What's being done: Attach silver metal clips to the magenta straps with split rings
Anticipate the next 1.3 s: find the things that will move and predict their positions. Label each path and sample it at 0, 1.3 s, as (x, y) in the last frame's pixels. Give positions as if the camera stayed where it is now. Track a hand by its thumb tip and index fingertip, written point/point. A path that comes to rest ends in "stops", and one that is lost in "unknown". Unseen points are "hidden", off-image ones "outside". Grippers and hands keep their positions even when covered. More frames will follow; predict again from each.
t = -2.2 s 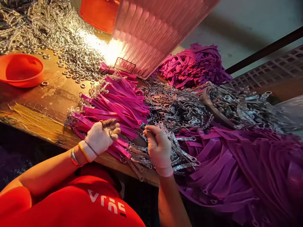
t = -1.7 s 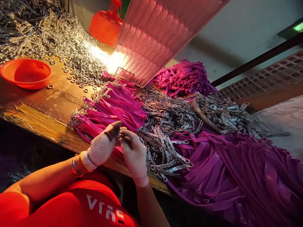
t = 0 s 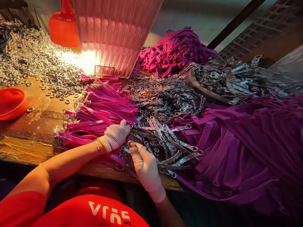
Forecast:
silver metal clip: (133, 147) (114, 152)
left hand: (128, 136)/(128, 131) (107, 160)/(107, 162)
right hand: (133, 147)/(128, 143) (116, 155)/(114, 149)

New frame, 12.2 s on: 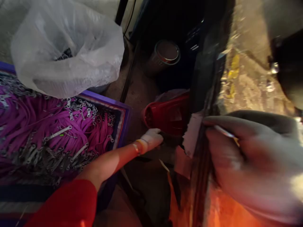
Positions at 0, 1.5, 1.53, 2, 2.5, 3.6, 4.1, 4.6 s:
silver metal clip: (224, 132) (231, 130) (231, 130) (225, 128) (205, 222) hidden hidden hidden
left hand: (157, 138)/(158, 140) (97, 119)/(95, 116) (97, 119)/(95, 116) (100, 123)/(97, 120) outside unknown
right hand: (209, 129)/(197, 120) (213, 124)/(200, 116) (213, 123)/(200, 116) (208, 121)/(199, 114) (207, 218)/(185, 182) unknown

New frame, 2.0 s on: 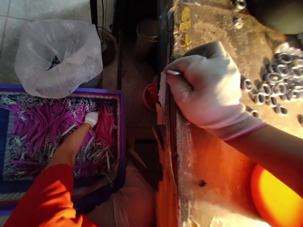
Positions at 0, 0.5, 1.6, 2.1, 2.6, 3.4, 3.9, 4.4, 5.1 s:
silver metal clip: (173, 73) (148, 129) hidden hidden hidden hidden hidden hidden hidden
left hand: (102, 116)/(99, 114) (101, 196)/(101, 191) unknown
right hand: (165, 74)/(163, 72) (153, 129)/(149, 120) unknown

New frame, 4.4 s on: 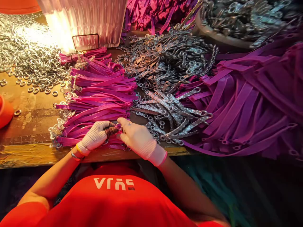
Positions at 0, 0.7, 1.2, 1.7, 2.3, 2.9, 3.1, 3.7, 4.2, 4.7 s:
handful of silver split rings: hidden hidden hidden hidden (101, 137) (102, 129) (103, 126) hidden hidden hidden
silver metal clip: (121, 129) (134, 129) (133, 131) hidden hidden hidden hidden hidden hidden hidden
silver metal clip: hidden hidden (137, 104) (115, 125) (112, 123) (104, 109) (113, 116) (129, 129) (132, 136) (136, 123)
magenta strap: (81, 127) (88, 123) (85, 127) hidden hidden hidden hidden hidden hidden hidden
left hand: (120, 127)/(117, 132) (111, 129)/(116, 125) (111, 131)/(113, 131) unknown
right hand: (121, 131)/(118, 121) (128, 122)/(133, 121) (137, 112)/(135, 113) (117, 131)/(113, 121) (115, 119)/(116, 115) (115, 113)/(114, 118) (116, 114)/(122, 116) (130, 131)/(131, 134) (133, 138)/(131, 133) (138, 126)/(132, 120)

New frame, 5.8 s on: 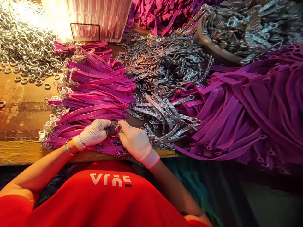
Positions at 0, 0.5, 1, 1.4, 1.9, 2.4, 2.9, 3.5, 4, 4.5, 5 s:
silver metal clip: (120, 129) (133, 137) (137, 137) (137, 137) hidden hidden hidden hidden hidden hidden hidden
silver metal clip: hidden hidden (139, 107) (115, 151) (129, 139) (137, 121) (124, 134) (119, 142) (129, 141) (138, 141) (137, 134)
magenta strap: (85, 117) (84, 120) (89, 125) (89, 125) hidden hidden hidden hidden hidden hidden hidden
magenta strap: hidden hidden hidden hidden hidden (90, 109) (93, 119) (89, 122) (88, 123) (98, 131) (82, 129)
right hand: (120, 133)/(119, 126) (122, 129)/(128, 128) (139, 110)/(136, 110) (111, 148)/(109, 145) (123, 137)/(122, 136) (132, 124)/(128, 116) (121, 134)/(116, 128) (115, 139)/(112, 128) (117, 140)/(115, 138) (127, 133)/(134, 132) (147, 99)/(145, 100)

